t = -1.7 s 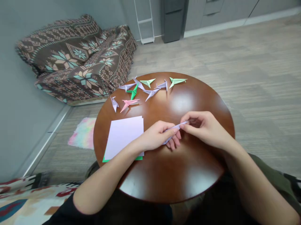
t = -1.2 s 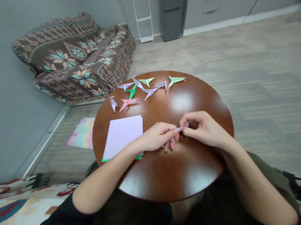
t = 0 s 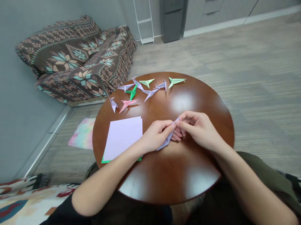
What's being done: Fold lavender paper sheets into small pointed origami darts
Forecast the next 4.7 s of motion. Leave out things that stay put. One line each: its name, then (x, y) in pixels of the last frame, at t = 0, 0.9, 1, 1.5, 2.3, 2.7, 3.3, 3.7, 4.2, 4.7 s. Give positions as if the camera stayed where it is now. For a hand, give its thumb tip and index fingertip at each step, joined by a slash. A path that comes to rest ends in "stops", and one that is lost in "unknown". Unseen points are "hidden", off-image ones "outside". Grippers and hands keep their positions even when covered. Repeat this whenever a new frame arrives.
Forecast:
partly folded lavender origami paper: (169, 137) (167, 138) (165, 142) (164, 142) (166, 143) (166, 142) (169, 134) (179, 130) (175, 130) (175, 132)
left hand: (182, 125)/(181, 135) (182, 128)/(178, 138) (183, 134)/(177, 143) (181, 133)/(176, 142) (182, 137)/(178, 141) (180, 134)/(176, 139) (177, 128)/(178, 131) (178, 127)/(174, 125) (169, 115)/(168, 121) (174, 121)/(170, 125)
right hand: (173, 124)/(178, 127) (177, 125)/(180, 128) (179, 132)/(182, 134) (188, 121)/(188, 122) (184, 136)/(185, 138) (188, 130)/(189, 132) (181, 121)/(184, 125) (175, 120)/(176, 128) (174, 125)/(176, 132) (177, 127)/(175, 130)

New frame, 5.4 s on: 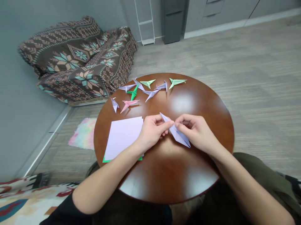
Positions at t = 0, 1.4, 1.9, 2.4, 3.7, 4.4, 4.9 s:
partly folded lavender origami paper: (176, 132) (176, 117) (149, 129) (116, 134) (124, 129) (127, 124) (126, 126)
left hand: (177, 122)/(171, 125) (180, 131)/(172, 129) (154, 133)/(151, 135) (121, 135)/(125, 131) (126, 129)/(129, 135) (125, 127)/(126, 124) (125, 127)/(125, 124)
right hand: (176, 127)/(176, 130) (187, 109)/(189, 103) (149, 130)/(155, 129) (113, 124)/(120, 125) (124, 120)/(128, 122) (128, 116)/(132, 117) (128, 123)/(129, 123)

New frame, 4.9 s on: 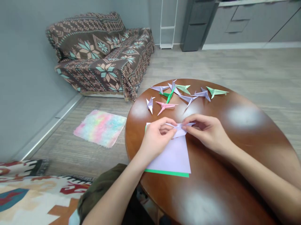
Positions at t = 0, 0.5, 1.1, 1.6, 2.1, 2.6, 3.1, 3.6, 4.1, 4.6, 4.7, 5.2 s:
partly folded lavender origami paper: (179, 131) (183, 134) (182, 137) (184, 139) (177, 125) (179, 124) (180, 126) (176, 110) (189, 119) (190, 119) stops
left hand: (178, 131)/(177, 127) (181, 135)/(178, 135) (185, 135)/(177, 134) (186, 143)/(183, 136) (186, 129)/(181, 127) (183, 125)/(178, 129) (178, 128)/(178, 126) (166, 115)/(162, 117) (183, 127)/(175, 120) (183, 127)/(178, 121) (186, 128)/(180, 123) (184, 127)/(179, 125)
right hand: (183, 127)/(183, 127) (182, 134)/(184, 133) (183, 136)/(185, 141) (183, 136)/(185, 127) (182, 133)/(190, 123) (182, 129)/(179, 127) (183, 132)/(183, 130) (189, 123)/(200, 110) (186, 126)/(189, 126) (187, 124)/(190, 125) (187, 126)/(189, 127) (187, 127)/(191, 129)

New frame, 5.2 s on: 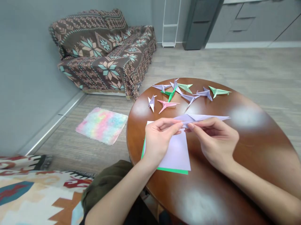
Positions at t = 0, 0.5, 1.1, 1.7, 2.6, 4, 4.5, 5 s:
partly folded lavender origami paper: (192, 119) (193, 120) (184, 127) (186, 125) (185, 142) (183, 138) (182, 140) (182, 141)
left hand: (186, 125)/(181, 123) (188, 125)/(181, 125) (182, 127)/(172, 115) (181, 124)/(172, 117) (193, 131)/(188, 133) (191, 130)/(188, 134) (194, 130)/(187, 133) (195, 132)/(187, 135)
right hand: (188, 125)/(192, 127) (189, 125)/(195, 129) (180, 134)/(181, 123) (185, 129)/(188, 129) (187, 127)/(189, 130) (191, 121)/(191, 133) (187, 125)/(189, 129) (186, 128)/(188, 132)

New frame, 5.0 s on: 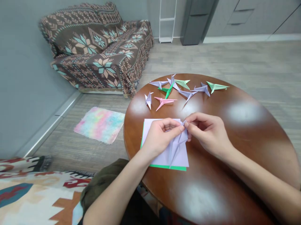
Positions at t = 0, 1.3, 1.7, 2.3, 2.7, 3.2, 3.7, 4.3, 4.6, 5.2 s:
partly folded lavender origami paper: (179, 139) (179, 138) (178, 136) (179, 138) (179, 140) (191, 142) (187, 119) (184, 121) (185, 122) (188, 125)
left hand: (191, 128)/(184, 132) (187, 126)/(181, 125) (186, 125)/(181, 126) (189, 129)/(182, 127) (185, 126)/(181, 128) (189, 129)/(184, 132) (180, 120)/(168, 116) (176, 122)/(176, 121) (178, 124)/(177, 123) (182, 124)/(172, 120)
right hand: (182, 125)/(185, 129) (183, 125)/(189, 120) (181, 126)/(185, 127) (180, 126)/(184, 127) (183, 125)/(184, 127) (183, 125)/(184, 129) (184, 124)/(192, 117) (184, 125)/(182, 123) (185, 124)/(186, 127) (185, 127)/(185, 130)

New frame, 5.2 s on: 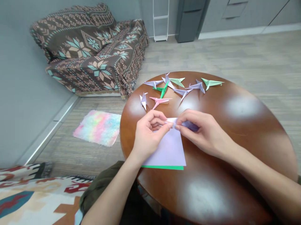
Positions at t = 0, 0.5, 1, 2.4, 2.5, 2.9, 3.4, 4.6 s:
partly folded lavender origami paper: (181, 124) (181, 124) (182, 125) (176, 142) (176, 142) (176, 142) (176, 140) (180, 144)
left hand: (175, 124)/(165, 121) (176, 123)/(172, 124) (166, 116)/(170, 122) (181, 129)/(174, 130) (182, 130)/(173, 130) (183, 129)/(175, 130) (180, 127)/(176, 132) (185, 134)/(176, 133)

